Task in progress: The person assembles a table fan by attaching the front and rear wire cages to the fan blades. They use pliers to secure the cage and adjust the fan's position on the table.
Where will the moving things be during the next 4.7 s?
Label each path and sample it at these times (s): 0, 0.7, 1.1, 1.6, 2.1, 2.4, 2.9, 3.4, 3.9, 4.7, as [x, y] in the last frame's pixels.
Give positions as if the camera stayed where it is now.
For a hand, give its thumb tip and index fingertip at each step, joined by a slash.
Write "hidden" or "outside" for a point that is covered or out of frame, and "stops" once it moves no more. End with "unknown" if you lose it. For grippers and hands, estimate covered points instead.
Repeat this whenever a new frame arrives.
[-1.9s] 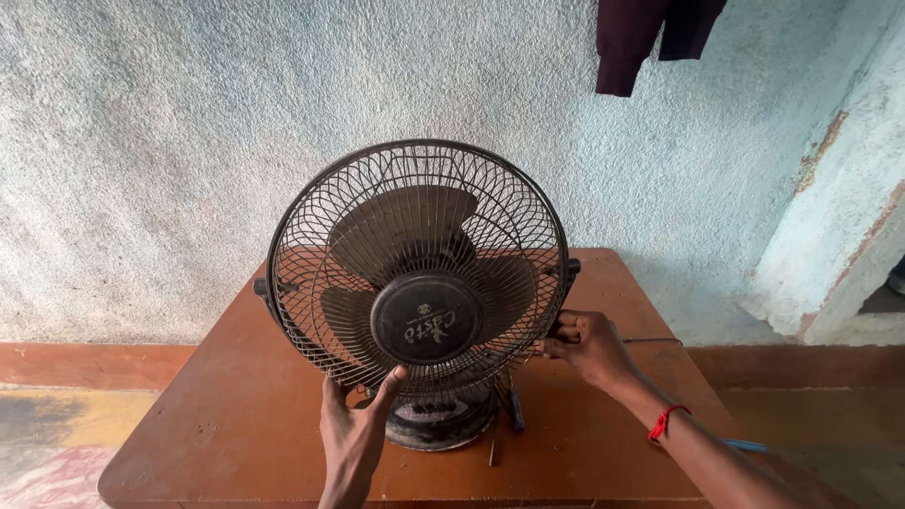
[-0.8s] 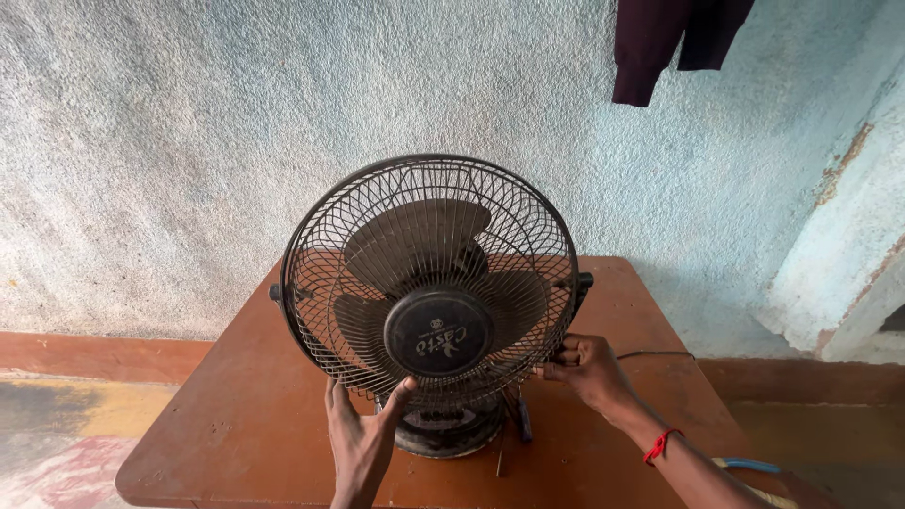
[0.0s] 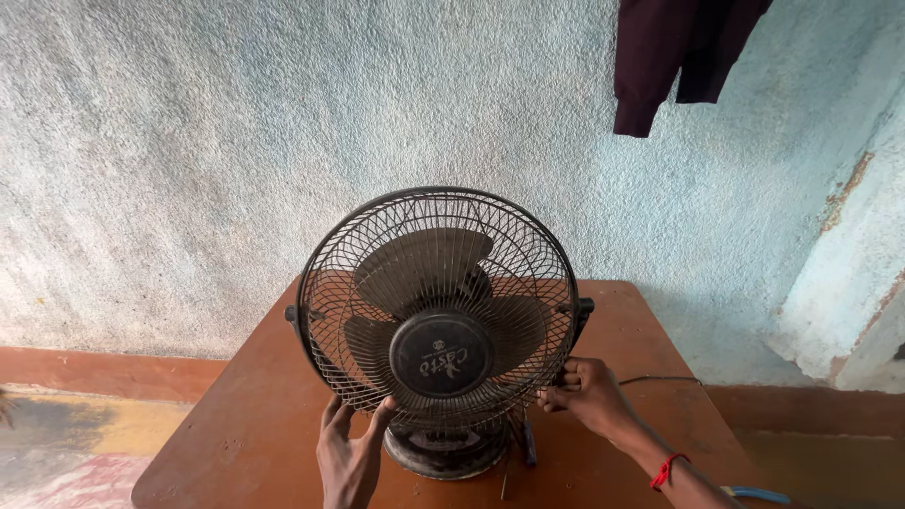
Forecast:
round wire front fan grille: [440, 351] [443, 361] [448, 375] [450, 396] [448, 436] [453, 472] [404, 504] outside [264, 497] [283, 421]
left hand: [392, 400]/[363, 401] [396, 409]/[360, 421] [398, 416]/[365, 420] [403, 422]/[365, 405] [402, 457]/[311, 405] [385, 487]/[319, 428] [238, 490]/[264, 464] outside/[163, 493] [129, 501]/[156, 499] [165, 425]/[137, 446]
right hand: [541, 389]/[543, 387] [556, 389]/[550, 383] [561, 386]/[563, 360] [557, 399]/[574, 394] [545, 428]/[596, 355] [561, 455]/[571, 400] [560, 489]/[562, 468] outside [410, 479]/[392, 422] [506, 428]/[499, 431]

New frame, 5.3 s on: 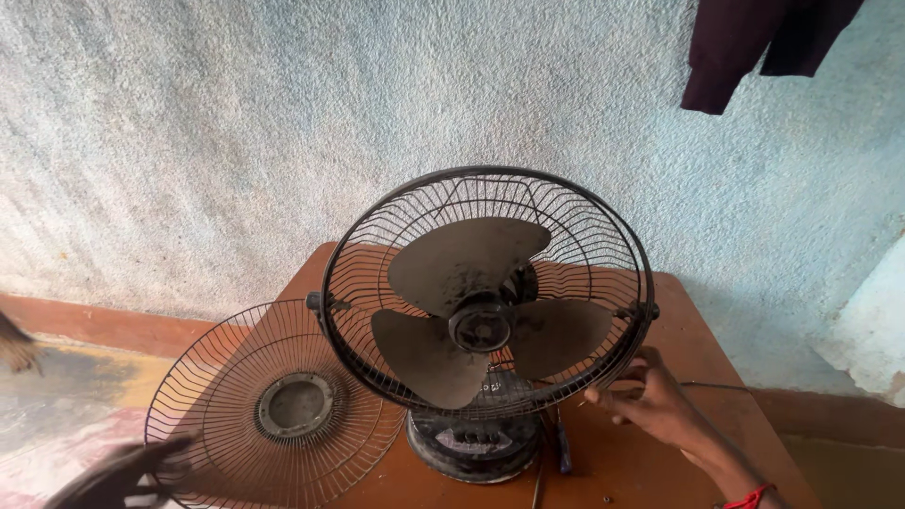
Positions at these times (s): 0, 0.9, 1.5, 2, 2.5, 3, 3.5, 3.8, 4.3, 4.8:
round wire front fan grille: [296, 404] [291, 363] [291, 362] [273, 380] stops
black table fan: [481, 327] [491, 323] [488, 324] [499, 335] stops
pliers with blue and cream handles: outside outside outside outside outside [700, 507] [467, 467] [392, 414] [352, 391] [348, 394]
left hand: [175, 421]/[183, 439] [238, 433]/[248, 443] [238, 407]/[199, 425] [265, 413]/[228, 392] [342, 391]/[335, 366] [357, 406]/[314, 366] [356, 403]/[348, 412] [389, 439]/[396, 434] [349, 417]/[338, 399] [346, 414]/[335, 391]
right hand: [588, 384]/[615, 356] [579, 351]/[593, 335] [582, 375]/[610, 343] outside/[728, 418] outside [705, 507]/[704, 505] [474, 445]/[477, 471] [408, 406]/[388, 432] [354, 390]/[340, 409] [359, 392]/[340, 407]

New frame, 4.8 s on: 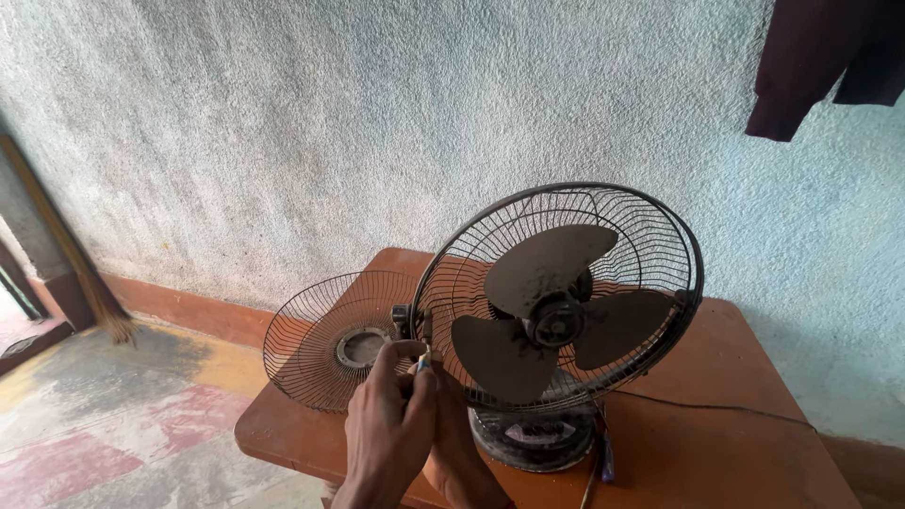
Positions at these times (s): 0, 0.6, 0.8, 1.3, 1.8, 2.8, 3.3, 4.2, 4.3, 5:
pliers with blue and cream handles: [426, 356] [425, 358] [427, 362] [440, 360] [445, 371] [446, 375] [439, 386] [440, 357] [438, 363] [438, 389]
left hand: [428, 368]/[416, 351] [404, 380]/[390, 366] [408, 384]/[391, 359] [410, 320]/[414, 302] [416, 321]/[419, 308] [418, 321]/[422, 312] [409, 325]/[418, 320] [415, 320]/[419, 323] [415, 319]/[422, 322] [414, 316]/[422, 316]
right hand: [429, 363]/[412, 375] [425, 363]/[403, 383] [433, 389]/[406, 375] [439, 369]/[427, 396] [440, 411]/[444, 405] [445, 395]/[439, 409] [432, 374]/[440, 398] [440, 384]/[445, 383] [435, 387]/[444, 382] [439, 380]/[435, 400]

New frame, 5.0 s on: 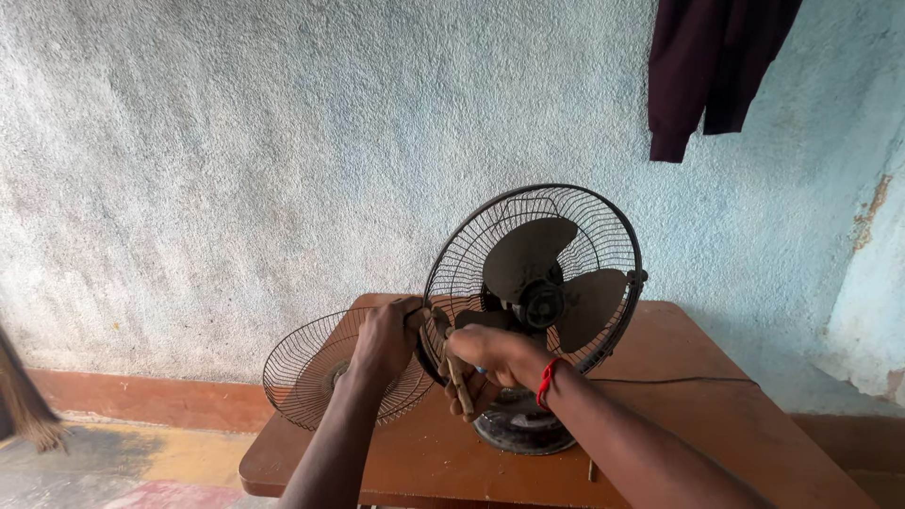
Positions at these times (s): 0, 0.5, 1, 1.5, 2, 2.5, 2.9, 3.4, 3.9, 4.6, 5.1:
right hand: [452, 354]/[449, 374] [451, 376]/[460, 391] [442, 366]/[434, 364] [441, 374]/[439, 386] [437, 381]/[432, 382] [455, 373]/[451, 380] [449, 364]/[443, 375] [449, 368]/[445, 387] [458, 370]/[452, 380] [445, 369]/[449, 385] [446, 350]/[439, 378]

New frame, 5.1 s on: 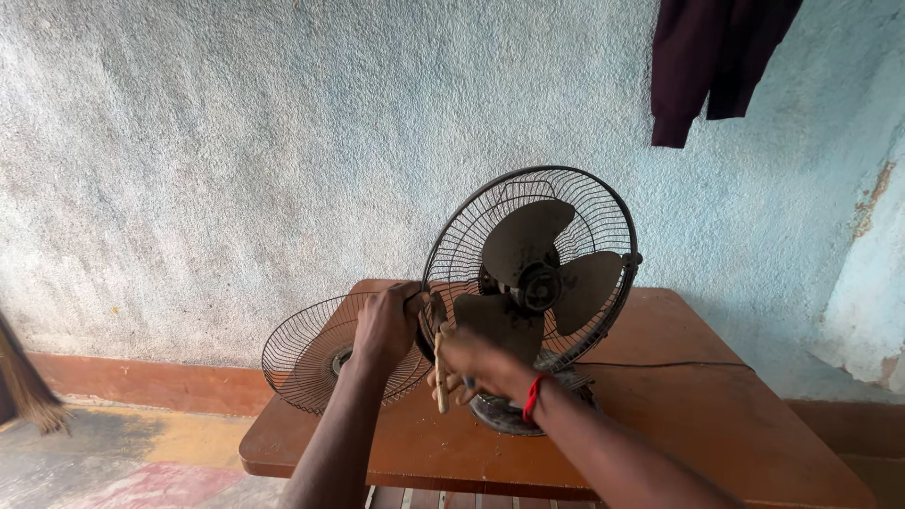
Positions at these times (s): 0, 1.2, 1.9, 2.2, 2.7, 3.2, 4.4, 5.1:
black table fan: [539, 287] [535, 288] [538, 287] [535, 285] [532, 285] [531, 280] [520, 287] [520, 287]
pliers with blue and cream handles: [443, 348] [446, 334] [441, 348] [451, 341] [437, 350] [463, 316] [467, 279] [454, 285]
left hand: [420, 289]/[424, 298] [421, 293]/[425, 290] [420, 291]/[426, 291] [418, 307]/[423, 285] [416, 305]/[419, 284] [413, 309]/[414, 281] [473, 284]/[493, 296] [459, 292]/[483, 290]
right hand: [441, 334]/[434, 362] [441, 353]/[443, 364] [438, 341]/[433, 353] [455, 348]/[453, 362] [453, 366]/[442, 369] [493, 341]/[469, 342] [470, 245]/[473, 249] [448, 252]/[455, 256]

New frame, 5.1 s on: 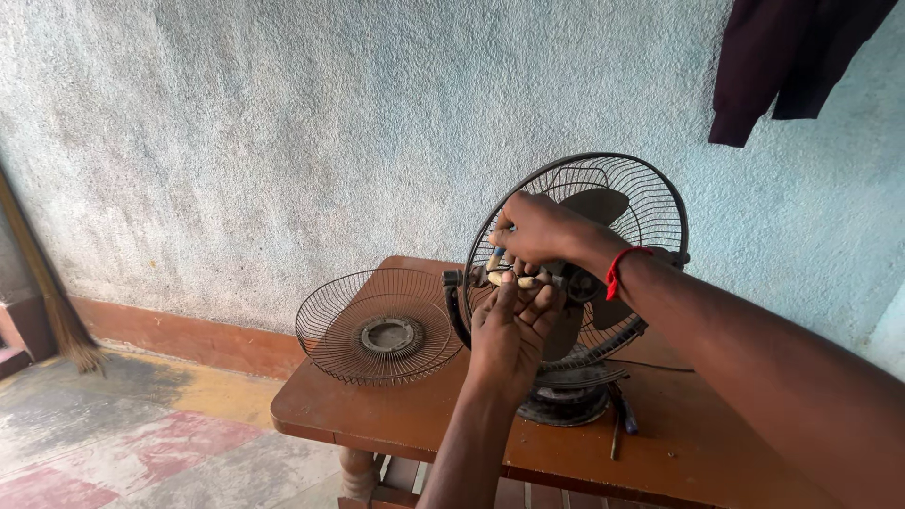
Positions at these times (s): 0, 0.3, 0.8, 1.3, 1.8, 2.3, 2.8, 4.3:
pliers with blue and cream handles: [499, 273] [497, 274] [489, 284] [489, 285] [490, 296] [483, 302] [479, 306] [469, 328]
left hand: [504, 281]/[530, 281] [501, 284]/[525, 286] [481, 294]/[514, 293] [481, 297]/[515, 297] [482, 272]/[528, 281] [480, 287]/[527, 299] [469, 301]/[512, 309] [479, 333]/[486, 348]
right hand: [495, 239]/[501, 244] [489, 262]/[500, 261] [526, 342]/[527, 271] [509, 308]/[529, 275] [514, 312]/[521, 275] [507, 332]/[516, 294] [504, 351]/[505, 298] [453, 400]/[486, 339]

